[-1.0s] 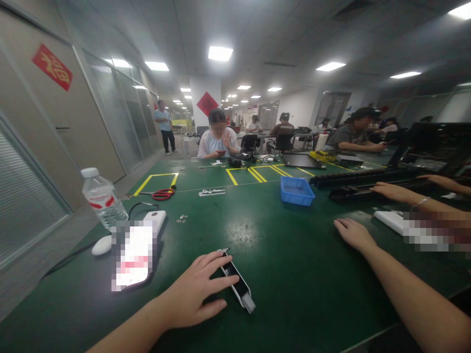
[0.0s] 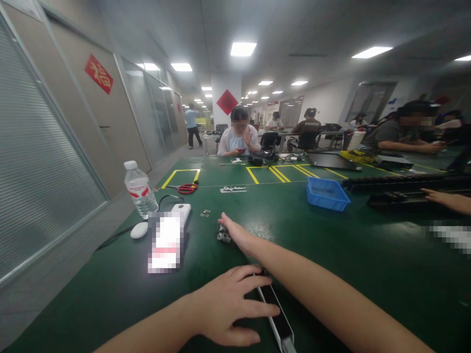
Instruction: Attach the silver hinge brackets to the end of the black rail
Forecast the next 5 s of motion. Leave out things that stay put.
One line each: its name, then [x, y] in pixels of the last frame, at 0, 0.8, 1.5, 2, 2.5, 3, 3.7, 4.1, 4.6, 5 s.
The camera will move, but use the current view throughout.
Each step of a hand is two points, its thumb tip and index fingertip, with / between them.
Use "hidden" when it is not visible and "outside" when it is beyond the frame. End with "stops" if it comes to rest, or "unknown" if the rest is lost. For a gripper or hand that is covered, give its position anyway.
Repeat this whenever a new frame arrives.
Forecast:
black rail with silver edges: [274, 308] [267, 303] [264, 303] [264, 299] [264, 300] [262, 299] [263, 300] [259, 294] stops
bunch of small silver hinge brackets: hidden [226, 236] [224, 235] [216, 235] [212, 235] [212, 234] [212, 233] [212, 233] stops
left hand: [259, 344]/[281, 314] [225, 248]/[231, 241] [221, 250]/[230, 240] [230, 259]/[239, 252] [231, 258]/[239, 250] [229, 256]/[237, 249] [220, 248]/[226, 249] [221, 244]/[226, 246] [221, 239]/[224, 243] [222, 240]/[224, 244]

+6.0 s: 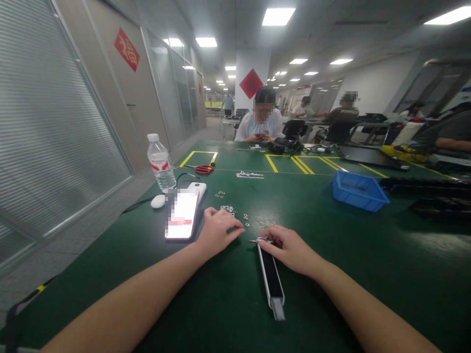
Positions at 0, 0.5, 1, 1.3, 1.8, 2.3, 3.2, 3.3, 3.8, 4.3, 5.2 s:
left hand: [242, 229]/[242, 230] [243, 232]/[248, 232] [247, 235]/[249, 237] [247, 238]/[249, 240] [247, 243]/[249, 243] [253, 244]/[249, 244] stops
right hand: [260, 242]/[260, 244] [266, 244]/[259, 243] [267, 244]/[259, 242] [267, 244]/[260, 243] [266, 244]/[260, 244] [266, 243]/[260, 244] [264, 243]/[260, 245] [264, 243]/[260, 245] [264, 243]/[259, 243] [264, 242]/[259, 241] [273, 242]/[273, 248]

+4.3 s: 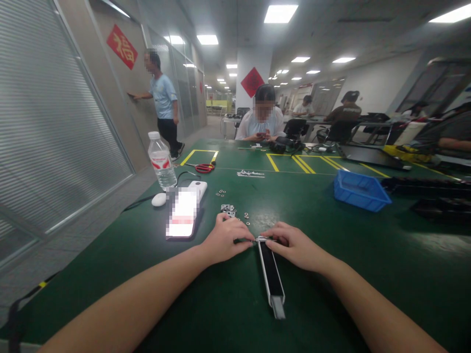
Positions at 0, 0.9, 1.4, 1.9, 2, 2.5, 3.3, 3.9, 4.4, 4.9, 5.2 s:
black rail with silver edges: [271, 274] [271, 274] [270, 274] [270, 274] [270, 274] [269, 274] [270, 274] [260, 271] stops
left hand: [251, 244]/[254, 244] [252, 243]/[252, 243] [252, 243]/[253, 239] [251, 244]/[250, 242] [251, 244]/[251, 242] [251, 243]/[251, 242] [252, 243]/[253, 242] [249, 239]/[250, 240] [246, 241]/[248, 239] [243, 243]/[250, 234] [231, 232]/[244, 220]
right hand: [265, 241]/[260, 240] [274, 241]/[274, 247] [273, 241]/[274, 247] [273, 241]/[275, 246] [273, 241]/[274, 247] [273, 241]/[273, 246] [272, 241]/[274, 247] [269, 241]/[270, 246] [267, 239]/[267, 245] [267, 239]/[266, 245] [268, 242]/[263, 242]

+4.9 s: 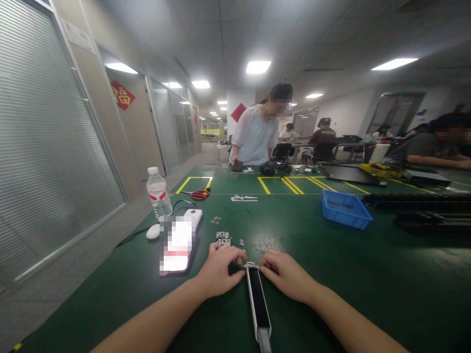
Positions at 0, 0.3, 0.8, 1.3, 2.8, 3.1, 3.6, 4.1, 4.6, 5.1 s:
left hand: [239, 273]/[246, 263] [227, 262]/[239, 248] [233, 260]/[247, 244] [234, 259]/[242, 251] [251, 271]/[249, 257] [252, 272]/[249, 258] [252, 273]/[252, 265] [239, 267]/[244, 263] [241, 270]/[244, 269] [241, 270]/[244, 269]
right hand: [262, 268]/[262, 274] [264, 271]/[259, 271] [264, 270]/[258, 271] [263, 270]/[258, 271] [255, 273]/[251, 271] [255, 274]/[251, 273] [255, 275]/[254, 277] [266, 268]/[263, 268] [269, 270]/[265, 269] [265, 270]/[262, 268]

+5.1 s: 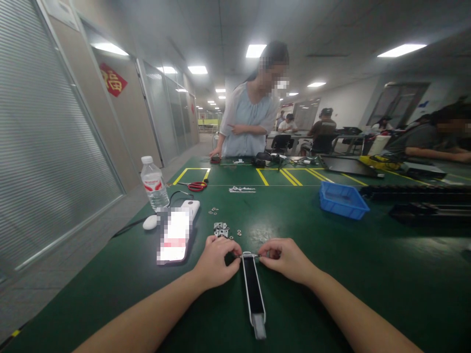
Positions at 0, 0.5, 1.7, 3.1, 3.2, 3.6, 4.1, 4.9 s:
left hand: [237, 259]/[240, 259] [236, 258]/[241, 258] [235, 257]/[241, 257] [219, 241]/[227, 232] [217, 239]/[225, 228] [223, 243]/[235, 234] [227, 242]/[236, 243] [234, 250]/[241, 251]

